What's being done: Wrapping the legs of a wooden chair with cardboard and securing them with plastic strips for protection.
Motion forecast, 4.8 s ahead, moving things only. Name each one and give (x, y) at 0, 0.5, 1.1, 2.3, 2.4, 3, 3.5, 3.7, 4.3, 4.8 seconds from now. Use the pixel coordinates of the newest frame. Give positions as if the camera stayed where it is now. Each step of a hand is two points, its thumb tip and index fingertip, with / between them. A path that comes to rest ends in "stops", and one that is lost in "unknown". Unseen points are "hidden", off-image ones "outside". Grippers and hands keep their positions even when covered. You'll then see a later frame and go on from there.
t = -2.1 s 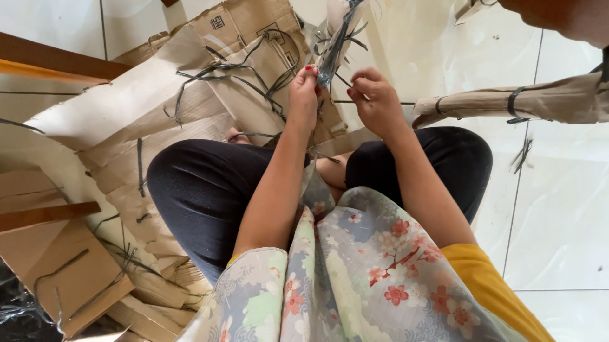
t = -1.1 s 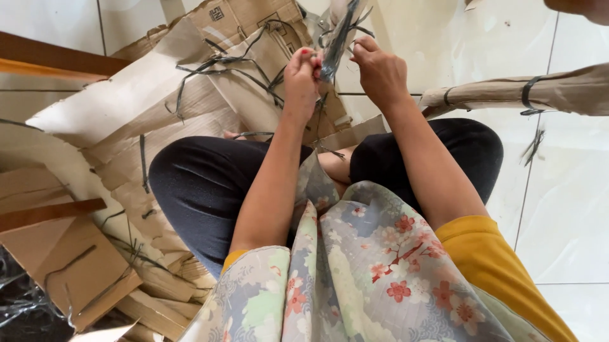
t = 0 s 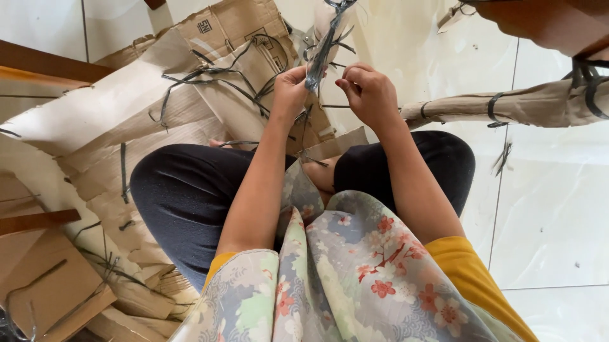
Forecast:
short black plastic strip: (333, 66) (314, 92) (320, 87) (321, 79) (320, 78) (324, 75) (325, 72) stops
left hand: (318, 70)/(322, 71) (326, 75)/(319, 73) (318, 76)/(318, 69) (318, 82)/(319, 81) (318, 81)/(319, 80) (320, 84)/(317, 67) (314, 82)/(314, 73) (316, 83)/(314, 67) (310, 83)/(312, 73) (308, 70)/(311, 68)
right hand: (340, 83)/(349, 87) (300, 112)/(306, 116) (327, 73)/(324, 76) (330, 70)/(329, 71) (331, 71)/(331, 70) (329, 76)/(336, 66) (327, 83)/(333, 67) (327, 80)/(335, 65) (348, 79)/(341, 65) (343, 69)/(340, 66)

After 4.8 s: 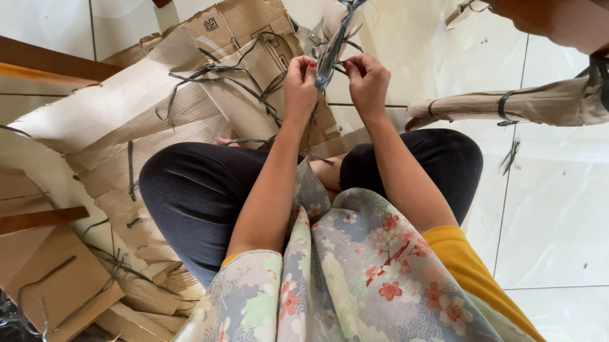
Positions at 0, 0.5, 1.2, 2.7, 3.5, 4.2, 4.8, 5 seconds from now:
left hand: (313, 66)/(316, 64) (316, 72)/(313, 70) (304, 95)/(298, 80) (275, 138)/(269, 139) (300, 128)/(299, 133) (180, 304)/(185, 297) outside outside
right hand: (349, 65)/(346, 62) (352, 66)/(349, 66) (338, 85)/(354, 79) (339, 95)/(334, 89) (331, 118)/(334, 102) (125, 312)/(117, 320) outside/(146, 339) outside/(153, 331)

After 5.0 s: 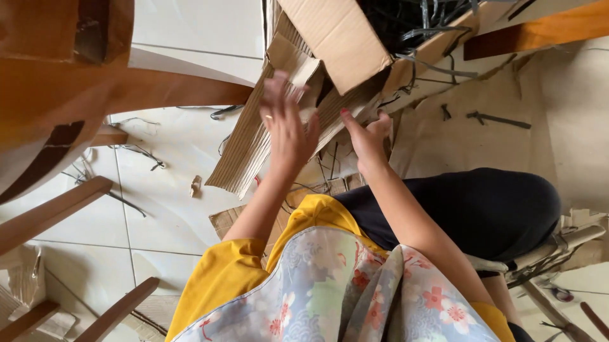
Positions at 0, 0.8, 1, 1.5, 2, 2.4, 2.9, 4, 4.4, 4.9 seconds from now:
bundle of corrugated cardboard strips: (276, 119) (331, 149) (345, 160) (356, 193) (404, 228) (537, 270) outside outside outside outside
left hand: (312, 110)/(304, 96) (346, 144)/(318, 134) (356, 173)/(334, 153) (381, 264)/(346, 234) outside/(403, 321) outside unknown
right hand: (344, 111)/(382, 114) (364, 161)/(377, 152) (387, 185)/(394, 171) (403, 274)/(401, 243) outside/(467, 334) outside unknown

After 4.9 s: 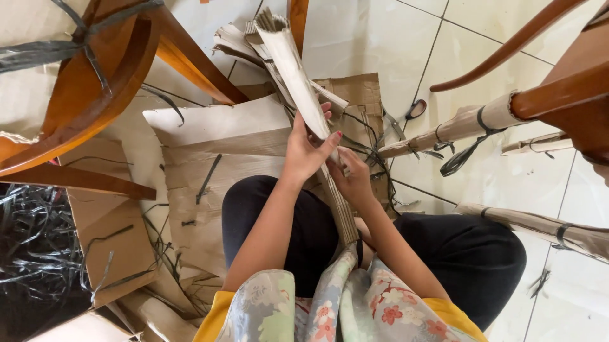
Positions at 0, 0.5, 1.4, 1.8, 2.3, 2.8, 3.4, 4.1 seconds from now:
wooden side table with drawer and curved legs: (576, 95) (576, 95) (576, 95) (576, 95) (576, 95) (576, 95) (589, 115) (567, 88)
single corrugated cardboard piece: hidden hidden (373, 206) (409, 152) (393, 159) (434, 169) stops
left hand: (339, 136)/(317, 100) (329, 160)/(330, 110) (317, 135)/(338, 121) (371, 164)/(322, 108) (347, 215)/(362, 186) (478, 130)/(457, 85) (449, 112)/(435, 77) (435, 106)/(409, 76)
right hand: (327, 161)/(328, 150) (317, 184)/(336, 151) (376, 238)/(387, 214) (444, 192)/(449, 197) (435, 235)/(437, 225) (516, 209)/(561, 237) (526, 196)/(549, 214) (515, 161)/(563, 186)

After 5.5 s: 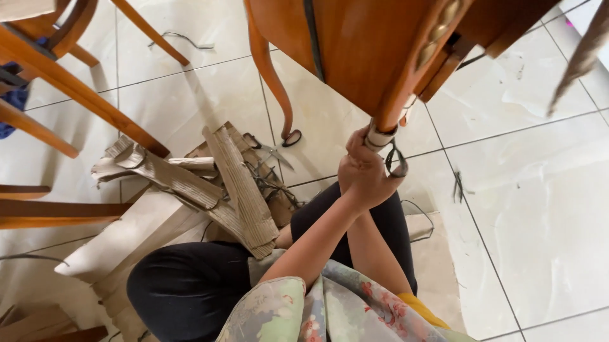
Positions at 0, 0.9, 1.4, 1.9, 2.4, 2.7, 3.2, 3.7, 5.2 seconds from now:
wooden side table with drawer and curved legs: (371, 48) (391, 56) (427, 67) (424, 74) (424, 76) (423, 74) (426, 74) (421, 74) (398, 81)
single corrugated cardboard piece: (238, 185) (238, 185) (238, 185) (238, 185) (238, 185) (238, 185) (238, 185) (238, 185) (291, 113)
black-handled scissors: (273, 149) (273, 149) (273, 149) (273, 149) (278, 154) (281, 155) (273, 157) (248, 147) (248, 147)
left hand: (402, 164)/(366, 130) (354, 165)/(359, 138) (306, 166)/(305, 146) (306, 167)/(304, 150) (306, 179)/(301, 153) (310, 187)/(304, 162) (300, 195)/(300, 174) (301, 216)/(301, 198) (241, 128)/(261, 120)
right hand: (345, 174)/(345, 157) (338, 159)/(347, 135) (305, 124)/(319, 99) (297, 113)/(304, 114) (296, 118)/(305, 117) (292, 115)/(302, 114) (296, 127)/(304, 125) (291, 160)/(309, 147) (316, 136)/(317, 130)

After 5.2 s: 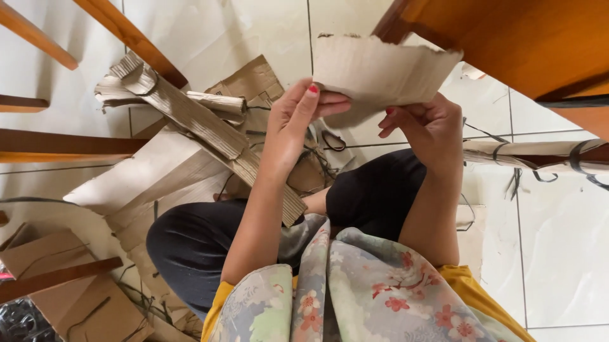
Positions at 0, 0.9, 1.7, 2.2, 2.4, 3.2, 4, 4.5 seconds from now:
single corrugated cardboard piece: (376, 78) (371, 78) (371, 78) (371, 78) (371, 78) (377, 76) (379, 78) (361, 67)
long black plastic strip: hidden hidden (307, 148) (326, 132) (337, 128) (377, 100) (387, 145) (385, 117)
left hand: (309, 88)/(332, 81) (350, 116)/(330, 75) (300, 152)/(308, 145) (307, 137)/(309, 137) (310, 133)/(317, 130) (362, 96)/(375, 92) (367, 95)/(365, 90) (377, 75)/(334, 45)
right hand: (390, 110)/(393, 103) (393, 108)/(424, 95) (372, 100)/(370, 112) (369, 104)/(365, 100) (365, 108)/(361, 99) (393, 105)/(384, 105) (390, 154)/(388, 158) (402, 98)/(394, 106)

